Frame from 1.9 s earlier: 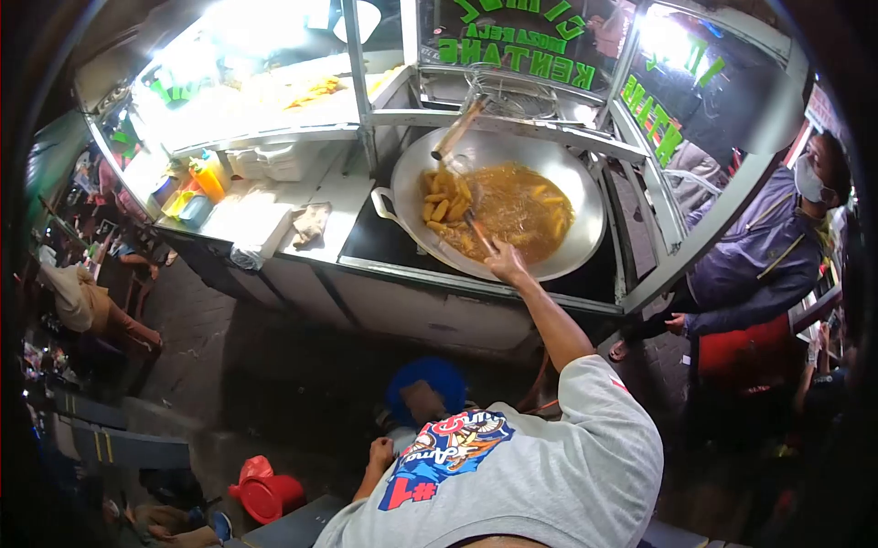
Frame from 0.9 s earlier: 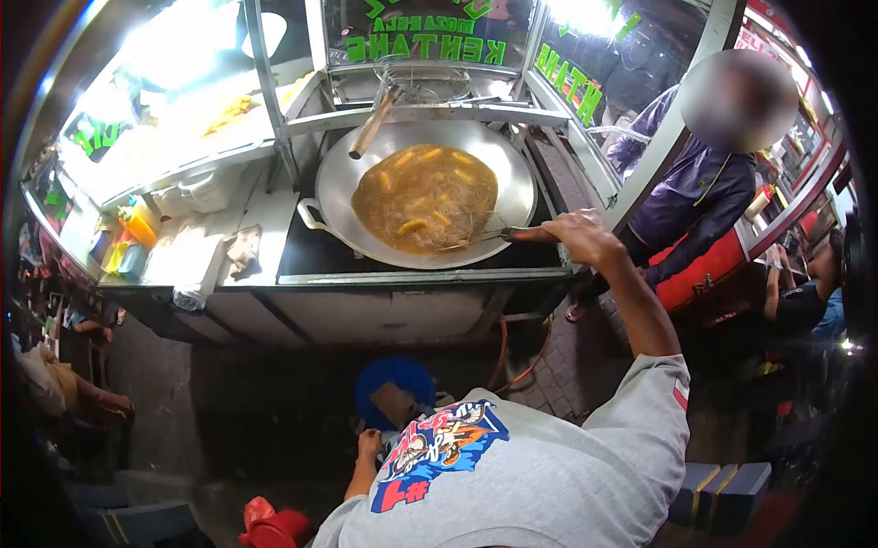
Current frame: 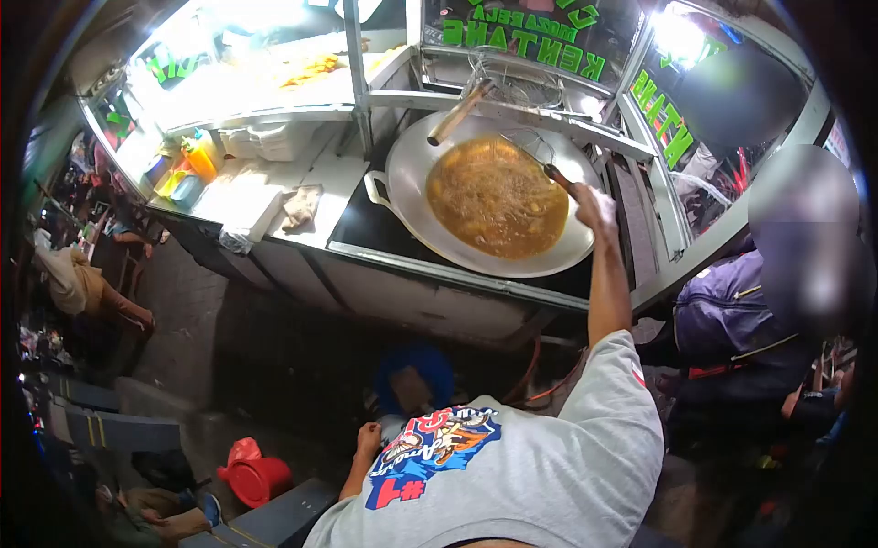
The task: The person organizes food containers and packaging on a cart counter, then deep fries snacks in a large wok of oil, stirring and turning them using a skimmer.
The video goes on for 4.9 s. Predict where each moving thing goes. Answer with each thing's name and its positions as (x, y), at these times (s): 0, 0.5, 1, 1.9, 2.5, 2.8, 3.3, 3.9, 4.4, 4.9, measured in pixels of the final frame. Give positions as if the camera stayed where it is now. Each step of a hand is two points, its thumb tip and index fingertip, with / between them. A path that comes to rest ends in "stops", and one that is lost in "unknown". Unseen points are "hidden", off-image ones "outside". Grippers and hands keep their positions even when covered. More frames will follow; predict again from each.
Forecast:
wire skimmer with dark wooden handle: (547, 169) (481, 209) (529, 228) (513, 221) (520, 192) (475, 212) (464, 241) (563, 259) (531, 247) (514, 196)
left hand: (380, 427)/(379, 427) (378, 429)/(376, 428) (387, 405)/(386, 405) (378, 422)/(376, 422) (375, 430)/(374, 429) (376, 434)/(375, 433) (376, 431)/(374, 430) (383, 404)/(382, 403) (377, 420)/(376, 419) (378, 411)/(379, 411)
right hand: (584, 200)/(577, 194) (487, 235)/(489, 225) (592, 270)/(570, 240) (532, 248)/(531, 237) (533, 219)/(529, 193) (486, 241)/(481, 212) (503, 288)/(499, 274) (638, 287)/(617, 266) (569, 283)/(554, 264) (532, 219)/(526, 205)

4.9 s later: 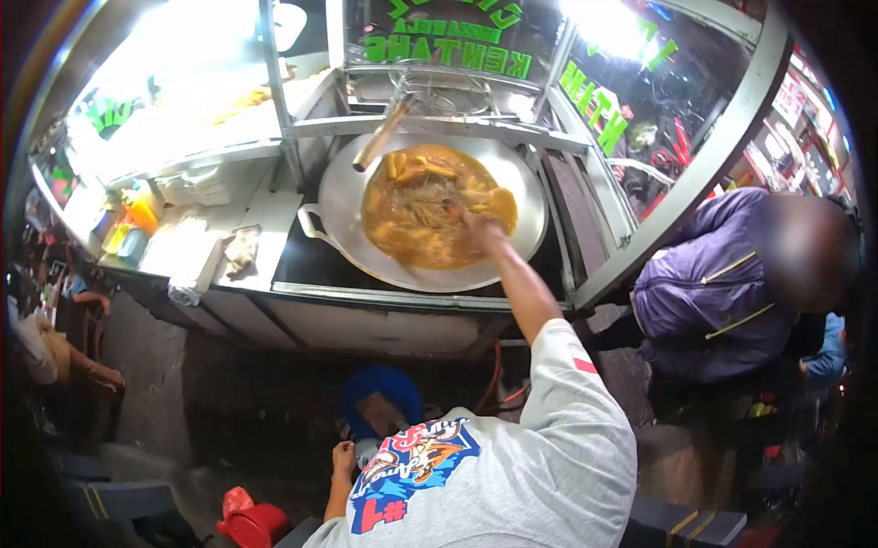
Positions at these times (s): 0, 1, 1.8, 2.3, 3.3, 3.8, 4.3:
wire skimmer with dark wooden handle: (450, 210) (412, 262) (503, 281) (458, 230) (405, 253) (435, 278) (479, 274)
left hand: (354, 444)/(354, 443) (352, 446)/(357, 456) (361, 439)/(355, 444) (355, 443)/(359, 453) (344, 470)/(347, 472) (347, 464)/(350, 469) (348, 449)/(350, 453)
right hand: (471, 230)/(463, 216) (445, 303)/(437, 281) (558, 294)/(542, 285) (475, 253)/(467, 241) (428, 284)/(422, 263) (487, 307)/(470, 285) (544, 293)/(520, 281)

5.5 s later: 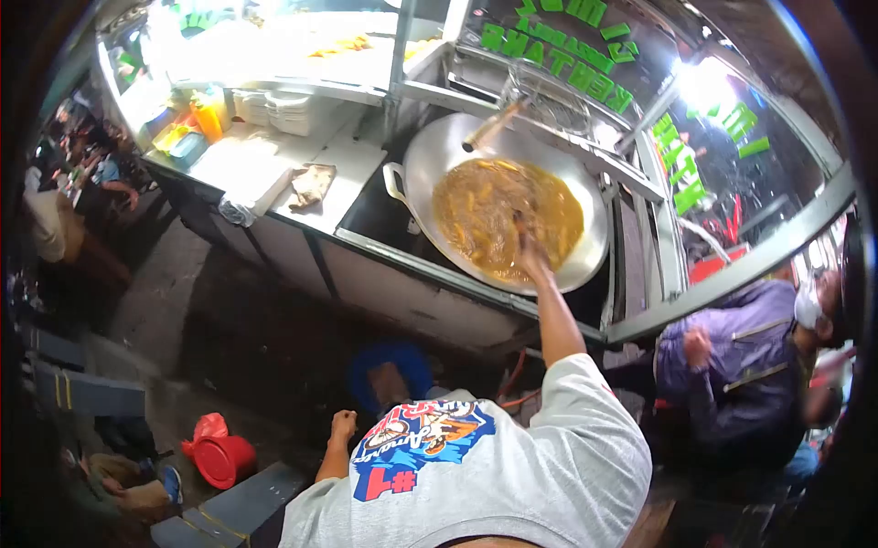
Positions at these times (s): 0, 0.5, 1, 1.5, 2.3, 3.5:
wire skimmer with dark wooden handle: (517, 216) (470, 245) (521, 261) (577, 251) (493, 194) (547, 259)
right hand: (520, 252)/(524, 223) (490, 301)/(496, 275) (536, 306)/(543, 287) (581, 302)/(589, 283) (496, 231)/(497, 220) (546, 350)/(563, 321)

